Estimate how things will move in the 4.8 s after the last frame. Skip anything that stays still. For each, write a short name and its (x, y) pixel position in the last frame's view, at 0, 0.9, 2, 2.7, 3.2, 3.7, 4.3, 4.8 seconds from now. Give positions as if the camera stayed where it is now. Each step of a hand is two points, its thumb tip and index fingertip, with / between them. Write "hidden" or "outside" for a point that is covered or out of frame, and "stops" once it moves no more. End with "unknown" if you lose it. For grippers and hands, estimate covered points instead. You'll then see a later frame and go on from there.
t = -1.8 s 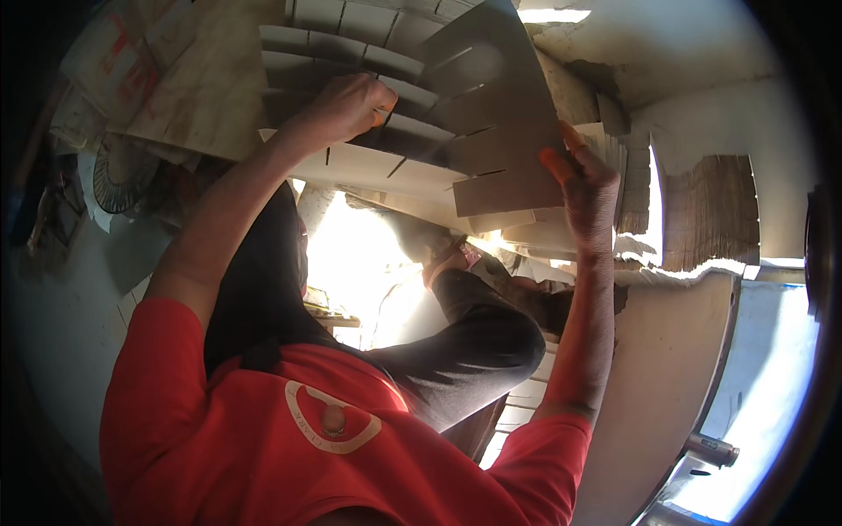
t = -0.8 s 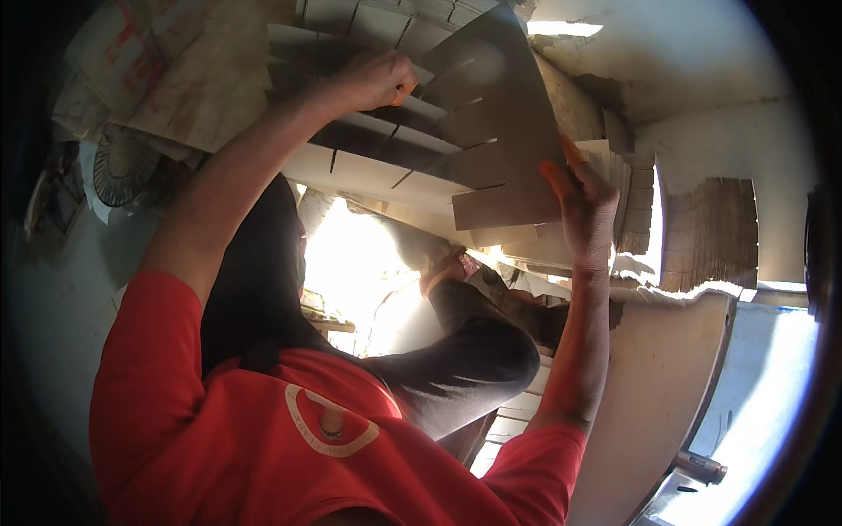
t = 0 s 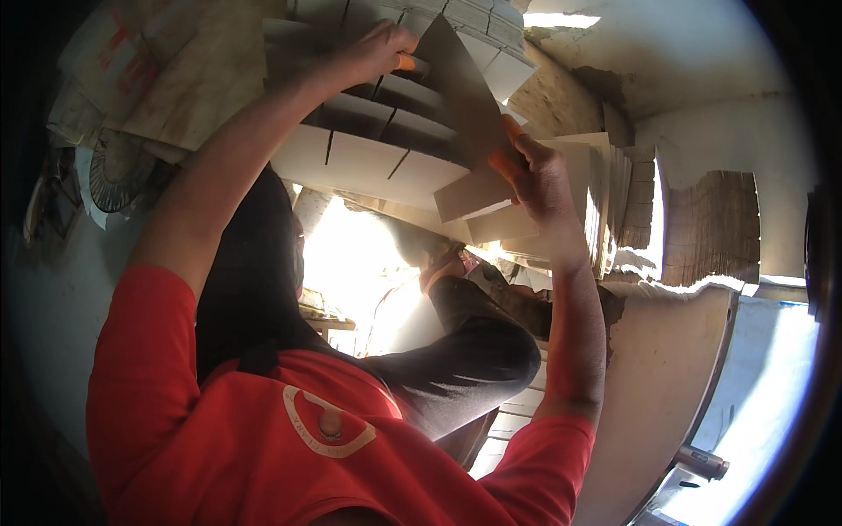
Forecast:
cardboard partition grid: (388, 105) (404, 121) (406, 121) (367, 111) (364, 109) (369, 109) (420, 135) (413, 133)
short slotted cardboard divider: (467, 121) (450, 152) (459, 149) hidden hidden hidden (461, 154) (456, 151)
short slotted cardboard divider: hidden (560, 200) (627, 175) (454, 94) (435, 94) (402, 99) (395, 134) (391, 131)
left hand: (407, 58)/(399, 53) (412, 167)/(418, 158) (364, 159)/(370, 132) (357, 161)/(365, 152) (359, 160)/(366, 150) (365, 153)/(366, 146) (341, 160)/(359, 127) (311, 152)/(323, 113)
right hand: (495, 158)/(501, 116) (448, 216)/(467, 161) (640, 212)/(634, 219) (505, 131)/(531, 92) (478, 123)/(484, 91) (434, 154)/(447, 84) (576, 187)/(595, 177) (594, 218)/(600, 225)

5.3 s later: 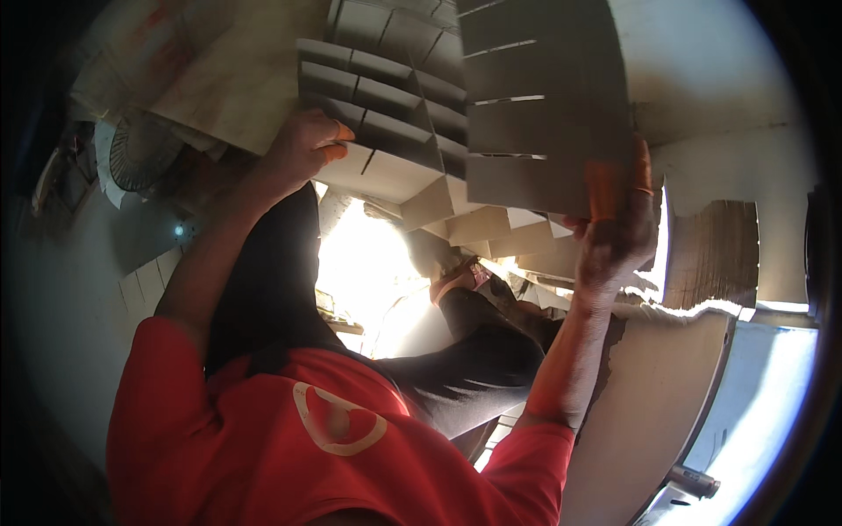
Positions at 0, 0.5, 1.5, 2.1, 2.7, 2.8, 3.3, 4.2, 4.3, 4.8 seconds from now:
cardboard partition grid: (408, 125) (361, 107) (353, 105) (439, 121) (410, 117) (432, 128) (461, 183) (528, 437) (529, 434) (532, 417)
short slotted cardboard divider: (546, 105) (429, 83) (387, 90) (370, 91) (369, 112) (378, 127) hidden hidden hidden hidden
left hand: (342, 152)/(348, 139) (345, 154)/(349, 145) (354, 152)/(358, 138) (358, 151)/(363, 139) (353, 151)/(368, 120) (361, 135)/(392, 85) (362, 98)/(372, 80) (430, 258)/(473, 250) (428, 252)/(470, 243) (415, 251)/(439, 234)
right hand: (594, 177)/(633, 138) (482, 128)/(509, 83) (429, 128)/(431, 87) (393, 140)/(394, 99) (412, 142)/(444, 104) (481, 106)/(531, 86) (434, 148)/(443, 138) (505, 463)/(519, 461) (505, 455)/(520, 454) (571, 383)/(578, 379)

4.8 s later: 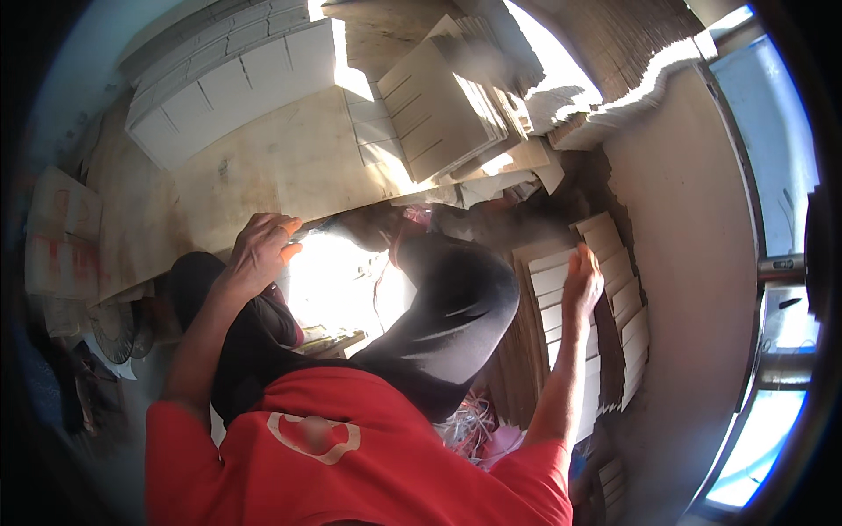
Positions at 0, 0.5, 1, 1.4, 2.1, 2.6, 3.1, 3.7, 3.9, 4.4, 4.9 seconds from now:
short slotted cardboard divider: (432, 108) (434, 108) (433, 88) (458, 29) (333, 30) (332, 40) (346, 37) (326, 18) (321, 21) (323, 31) (328, 39)
long slotted cardboard strip: (230, 95) (230, 95) (228, 92) (232, 100) (239, 130) (245, 148) (274, 163) (269, 151) (264, 150) (269, 156) (279, 159)
long slotted cardboard strip: hidden hidden hidden hidden (221, 91) (221, 91) (221, 91) (231, 93) (230, 98) (232, 113) (237, 121)
left hand: (296, 249)/(296, 221) (280, 222)/(274, 204) (247, 88)/(238, 60) (250, 65)/(252, 51) (279, 115)/(281, 114) (306, 125)/(308, 123) (320, 133)/(309, 115) (259, 59)/(260, 51) (260, 64)/(262, 60) (279, 85)/(284, 80) (298, 88)/(301, 86)
right hand: (576, 254)/(582, 245) (467, 129)/(491, 112) (467, 104)/(491, 112) (500, 65)/(501, 75) (379, 68)/(392, 36) (368, 80)/(377, 50) (368, 97)/(371, 78) (355, 86)/(362, 57) (349, 86)/(358, 50) (360, 89)/(366, 45) (369, 97)/(371, 50)

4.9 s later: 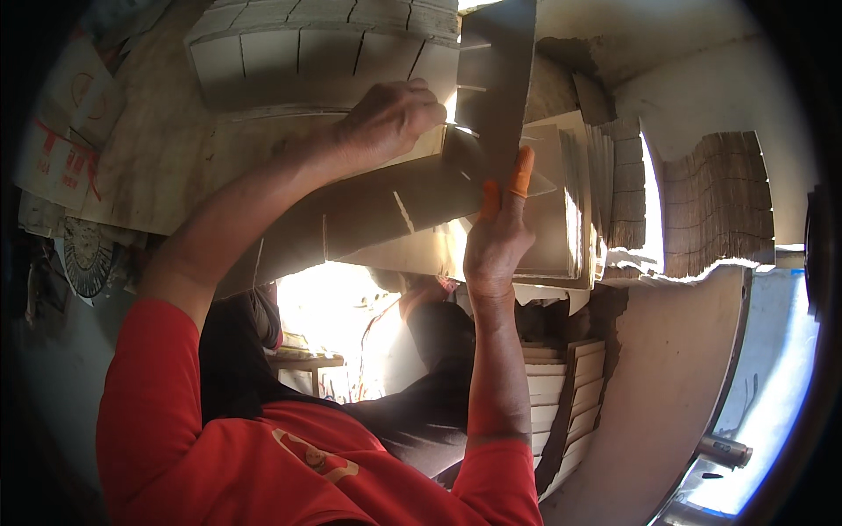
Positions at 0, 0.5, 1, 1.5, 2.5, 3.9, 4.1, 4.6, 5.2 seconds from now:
short slotted cardboard divider: (493, 99) (467, 103) (486, 82) (477, 79) (476, 103) (461, 104) (464, 106) (459, 128) (450, 156)
long slotted cardboard strip: (368, 210) (357, 205) (372, 221) (366, 232) (364, 224) (362, 231) (363, 233) (364, 237) (361, 243)
long slotted cardboard strip: (335, 131) (335, 159) (362, 173) (354, 187) (354, 187) (352, 194) (354, 197) (356, 199) (355, 205)
long slotted cardboard strip: (326, 66) (326, 66) (328, 67) (321, 84) (345, 141) (343, 148) (345, 149) (352, 165) (348, 163)
long slotted cardboard strip: hidden hidden hidden (309, 50) (309, 50) (314, 81) (317, 85) (327, 105) (341, 130)
left hand: (420, 124)/(425, 125) (419, 155)/(416, 136) (370, 51)/(384, 28) (385, 75)/(389, 73) (401, 62)/(401, 26) (396, 74)/(387, 74) (405, 62)/(389, 79) (389, 85)/(393, 76) (389, 107)/(394, 87)
right hand: (496, 190)/(534, 151) (472, 200)/(501, 151) (482, 188)/(521, 152) (483, 189)/(519, 151) (477, 197)/(507, 158) (475, 205)/(496, 156) (478, 209)/(499, 159) (479, 213)/(496, 162) (481, 223)/(476, 170)

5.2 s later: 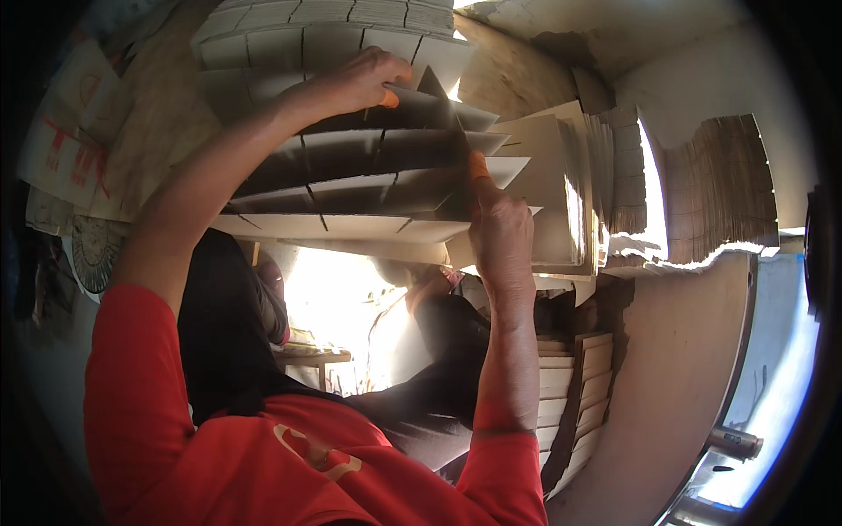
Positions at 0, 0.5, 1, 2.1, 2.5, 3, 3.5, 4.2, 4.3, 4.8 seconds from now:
short slotted cardboard divider: (454, 145) (471, 172) (467, 178) hidden hidden hidden hidden (464, 155) (459, 159) (475, 178)
long slotted cardboard strip: (362, 191) (357, 177) (359, 186) (334, 167) (332, 166) (330, 160) (330, 157) (347, 165) (349, 165) (356, 170)
long slotted cardboard strip: (355, 151) (356, 133) (354, 141) (321, 122) (319, 125) (316, 120) (317, 120) (338, 128) (339, 127) (352, 130)
long slotted cardboard strip: (349, 116) (353, 95) (340, 106) (293, 96) (286, 98) (280, 93) (277, 91) (308, 100) (314, 98) (342, 104)
short slotted cardboard divider: (537, 191) (540, 180) (553, 182) (460, 138) (441, 137) (429, 134) (425, 125) (394, 166) (396, 173) (403, 181)
left hand: (394, 101)/(399, 81) (281, 123)/(288, 107) (288, 183)/(298, 141) (321, 214)/(329, 193) (345, 215)/(351, 193) (350, 208)/(353, 194) (354, 206)/(358, 193) (350, 207)/(355, 191) (350, 210)/(356, 189) (318, 209)/(321, 176)
right hand: (485, 209)/(479, 158) (569, 196)/(582, 188) (574, 224)/(593, 230) (522, 209)/(555, 148) (512, 210)/(543, 150) (497, 205)/(528, 145) (495, 197)/(523, 139) (427, 225)/(432, 183) (485, 200)/(505, 168) (562, 221)/(584, 221)

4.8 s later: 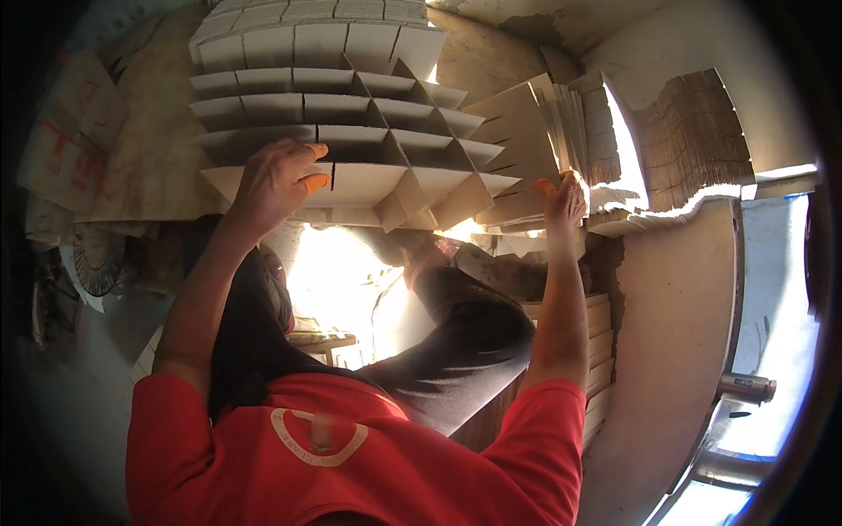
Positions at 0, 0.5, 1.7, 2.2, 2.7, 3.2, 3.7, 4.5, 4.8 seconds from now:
short slotted cardboard divider: (454, 138) hidden hidden (446, 131) (458, 144) (455, 145) (409, 152) hidden hidden
long slotted cardboard strip: (355, 184) (347, 186) (317, 191) (326, 188) (358, 185) (355, 184) (334, 183) (266, 185) (266, 183)
long slotted cardboard strip: (349, 142) (335, 143) (283, 133) (312, 134) (354, 145) (351, 145) (313, 141) hidden hidden
long slotted cardboard strip: (342, 108) (321, 109) (270, 105) (305, 110) (344, 112) (341, 111) (295, 111) hidden hidden
long slotted cardboard strip: (335, 80) (309, 81) (256, 81) (298, 84) (335, 84) (331, 85) (283, 85) hidden hidden
short slotted cardboard divider: (520, 147) (485, 68) (305, 109) (308, 133) (325, 143) (322, 143) (321, 142) hidden hidden
short slotted cardboard divider: hidden hidden (497, 149) (497, 149) (515, 149) (529, 147) (436, 35) (209, 121) (213, 119)
left hand: (317, 180)/(318, 150) (304, 178)/(306, 161) (311, 170)/(318, 160) (318, 172)/(316, 166) (281, 179)/(282, 142) (272, 180)/(270, 140) (250, 175)/(252, 153) (257, 174)/(255, 163) (258, 170)/(256, 160)
right hand: (541, 180)/(562, 178) (541, 117)/(574, 85) (362, 129)/(356, 87) (336, 187)/(328, 140) (537, 177)/(563, 167) (544, 168)/(560, 185) (520, 78)/(535, 65) (290, 110)/(279, 77) (283, 131)/(268, 86)

